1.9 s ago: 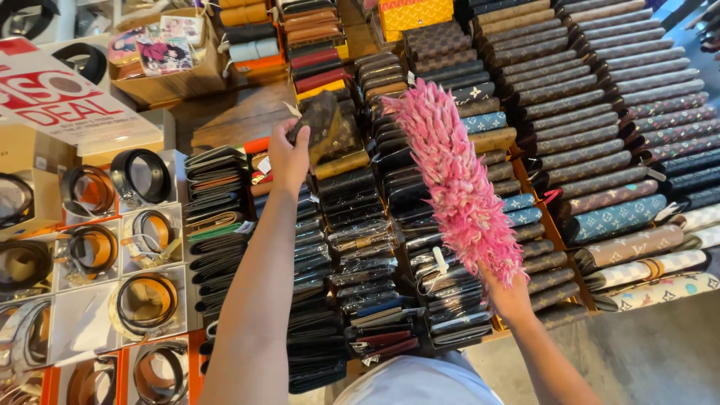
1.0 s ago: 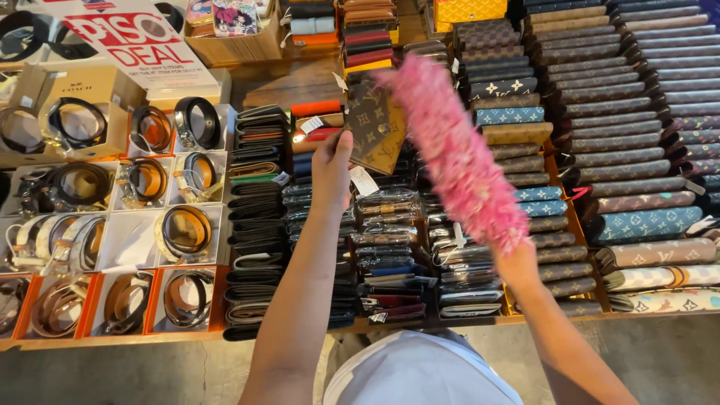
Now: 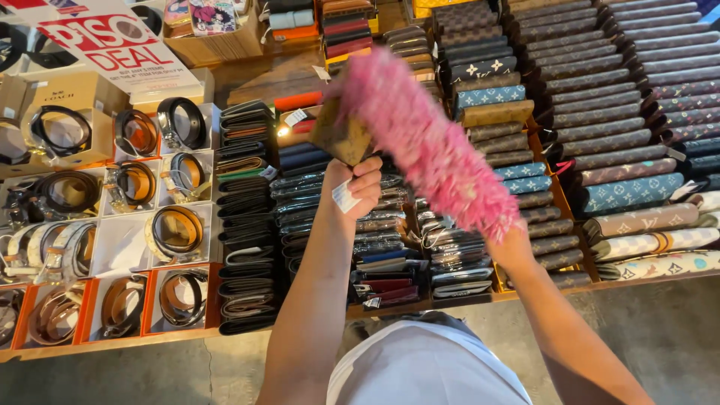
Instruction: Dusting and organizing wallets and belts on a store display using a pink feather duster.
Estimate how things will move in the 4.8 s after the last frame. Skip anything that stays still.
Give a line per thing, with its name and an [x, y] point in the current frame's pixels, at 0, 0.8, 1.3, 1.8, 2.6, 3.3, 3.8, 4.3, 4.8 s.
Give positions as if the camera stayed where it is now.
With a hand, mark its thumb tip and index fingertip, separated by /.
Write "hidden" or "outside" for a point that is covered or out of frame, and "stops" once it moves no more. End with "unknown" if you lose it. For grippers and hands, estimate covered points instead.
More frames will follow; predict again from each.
pink feather duster: [428, 144] [475, 124] [481, 135] [463, 134] [459, 140] [464, 137] [410, 155] [418, 159] [411, 141]
brown and tan monogram wallet: [341, 133] [334, 68] [377, 106] stops
dark brown monogram wallet: hidden hidden [369, 79] [369, 79] [372, 75] [369, 68] [379, 57] [355, 128] [349, 128]
left hand: [357, 146]/[372, 147] [328, 87]/[313, 71] [363, 114]/[358, 94] [356, 116]/[358, 101] [360, 108]/[354, 98] [358, 83]/[346, 71] [345, 99]/[340, 87] [337, 112]/[337, 113] [354, 114]/[372, 107]
right hand: [481, 221]/[476, 210] [493, 222]/[493, 228] [493, 224]/[491, 233] [482, 223]/[483, 230] [478, 222]/[478, 229] [480, 217]/[479, 227] [461, 217]/[460, 212] [462, 225]/[462, 220] [461, 230]/[461, 233]

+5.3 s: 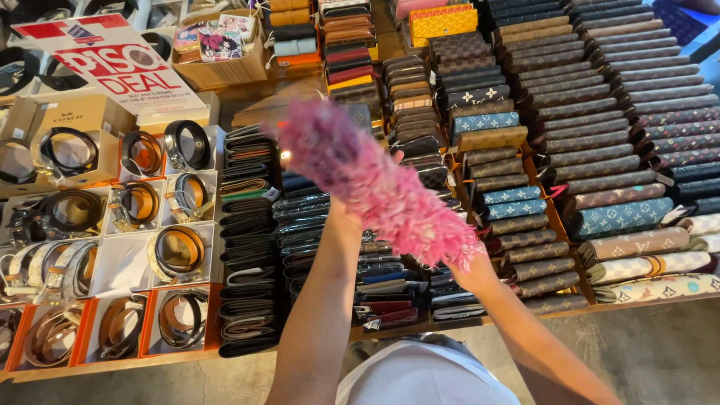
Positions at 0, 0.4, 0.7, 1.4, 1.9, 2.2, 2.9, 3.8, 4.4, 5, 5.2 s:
pink feather duster: [377, 186] [452, 137] [467, 140] [462, 156] [459, 152] [458, 153] [459, 158] [417, 168] [443, 150] [409, 170] [387, 194]
dark brown monogram wallet: [356, 118] [335, 135] [345, 101] [364, 118] [368, 124] [368, 123] [364, 128] stops
dark brown monogram wallet: [359, 100] [359, 100] [359, 100] [359, 100] [359, 100] [359, 100] [365, 106] [356, 127] [357, 127] [305, 151] [298, 153]
left hand: [358, 144]/[383, 143] [330, 148]/[355, 150] [328, 120]/[314, 107] [352, 130]/[347, 113] [354, 136]/[351, 120] [355, 136]/[353, 120] [346, 116]/[346, 99] [334, 125]/[335, 123] [324, 135]/[326, 135] [326, 142]/[346, 137] [323, 134]/[346, 130]
right hand: [440, 251]/[440, 237] [472, 232]/[472, 237] [479, 238]/[481, 240] [475, 240]/[476, 249] [470, 236]/[470, 243] [469, 237]/[468, 245] [469, 236]/[469, 242] [459, 230]/[459, 222] [473, 237]/[473, 236] [458, 264]/[456, 251] [449, 273]/[449, 267]

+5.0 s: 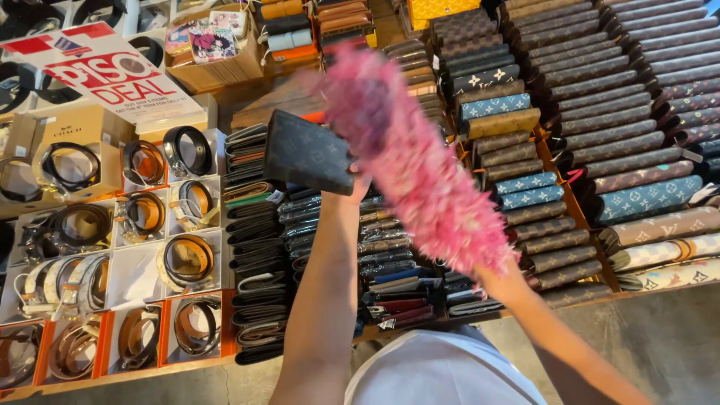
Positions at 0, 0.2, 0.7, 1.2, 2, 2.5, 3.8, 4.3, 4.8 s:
pink feather duster: [416, 163] [395, 188] [417, 174] [486, 151] [469, 157] [464, 154] [413, 156] [447, 136] [409, 168]
dark brown monogram wallet: [308, 153] [301, 157] [318, 129] [338, 74] [364, 105] [364, 108] hidden hidden hidden
brown and tan monogram wallet: [354, 81] [354, 81] [354, 81] [354, 81] [354, 81] [354, 81] [341, 53] [354, 113] [372, 90]
left hand: [329, 141]/[349, 134] [326, 134]/[349, 128] [303, 111]/[330, 108] [319, 86]/[307, 73] [350, 114]/[343, 100] [340, 117]/[342, 108] [314, 81]/[317, 83] [322, 123]/[328, 120] [317, 135]/[320, 127]
right hand: [472, 258]/[470, 244] [463, 266]/[463, 260] [463, 260]/[467, 268] [498, 240]/[497, 244] [483, 235]/[481, 244] [477, 232]/[475, 243] [458, 229]/[455, 218] [485, 220]/[485, 215] [473, 237]/[469, 228]

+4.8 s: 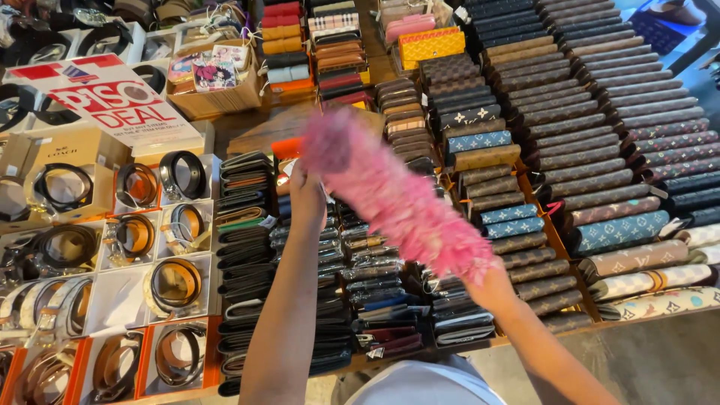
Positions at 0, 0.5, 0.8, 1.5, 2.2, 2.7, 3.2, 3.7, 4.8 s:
pink feather duster: [399, 197] [447, 155] [425, 160] [466, 170] [450, 169] [450, 169] [450, 177] [443, 191] [398, 135]
brown and tan monogram wallet: [366, 126] [314, 148] [331, 147] [333, 132] [354, 113] [356, 123] stops
left hand: [314, 165]/[317, 158] [329, 165]/[346, 159] [340, 169]/[354, 165] [319, 160]/[328, 148] [340, 121]/[337, 110] [341, 131]/[337, 121] [342, 122]/[336, 116] [342, 131]/[344, 121] [345, 122]/[342, 123]
right hand: [460, 263]/[456, 254] [476, 259]/[474, 243] [461, 250]/[461, 247] [481, 253]/[483, 261] [464, 250]/[464, 261] [464, 248]/[463, 257] [463, 254]/[463, 263] [457, 262]/[459, 258] [415, 194]/[416, 207]

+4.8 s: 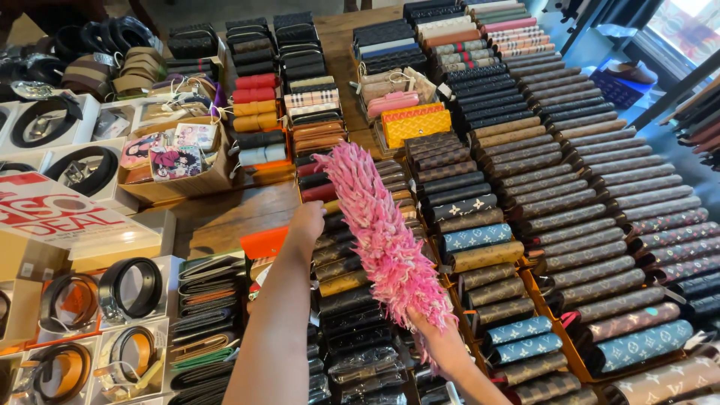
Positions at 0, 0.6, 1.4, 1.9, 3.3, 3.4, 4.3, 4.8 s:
pink feather duster: [386, 239] [389, 267] [415, 318] [441, 290] [430, 296] [439, 286] [444, 250] [417, 224]
small yellow wallet: [332, 207] [307, 215] [356, 324] [352, 328] [322, 251] [326, 242] [320, 202] [333, 204]
left hand: [324, 210]/[321, 210] [290, 225]/[295, 215] [329, 326]/[340, 320] [314, 330]/[336, 326] [309, 262]/[302, 240] [312, 251]/[307, 230] [311, 208]/[306, 191] [323, 207]/[324, 192]
right hand: [412, 311]/[415, 327] [424, 353]/[425, 359] [476, 404]/[475, 404] [477, 385]/[477, 391] outside [474, 399]/outside [466, 357]/[467, 369] [435, 327]/[435, 331]

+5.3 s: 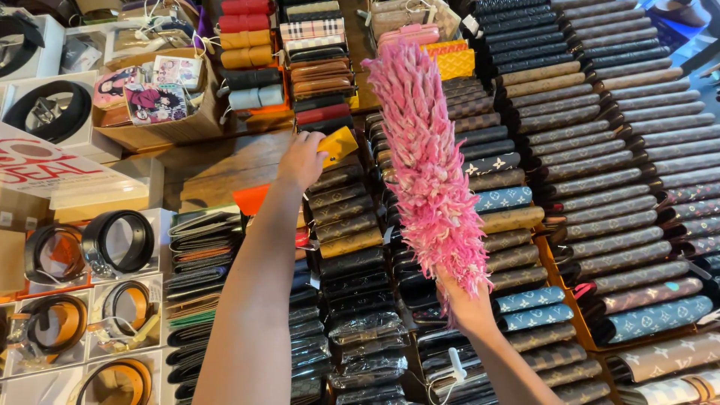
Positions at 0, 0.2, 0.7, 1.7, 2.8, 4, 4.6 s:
pink feather duster: [430, 169] [429, 169] [432, 175] [443, 198] [400, 273] [418, 208] [458, 157]
small yellow wallet: [336, 146] [341, 156] [342, 165] stops
maroon and plaid wallet: [333, 145] [333, 145] [341, 145] [339, 177] [350, 217] [313, 252] [288, 183]
left hand: [327, 153]/[323, 138] [331, 164]/[330, 149] [325, 156]/[326, 137] [306, 178]/[309, 175] [294, 257]/[300, 232] [318, 268]/[344, 253] [259, 197]/[259, 178]
right hand: [441, 270]/[440, 271] [440, 271]/[439, 272] [442, 274]/[439, 273] [477, 287]/[475, 279] [464, 368]/[464, 350] [464, 321]/[457, 305] [463, 266]/[463, 267]

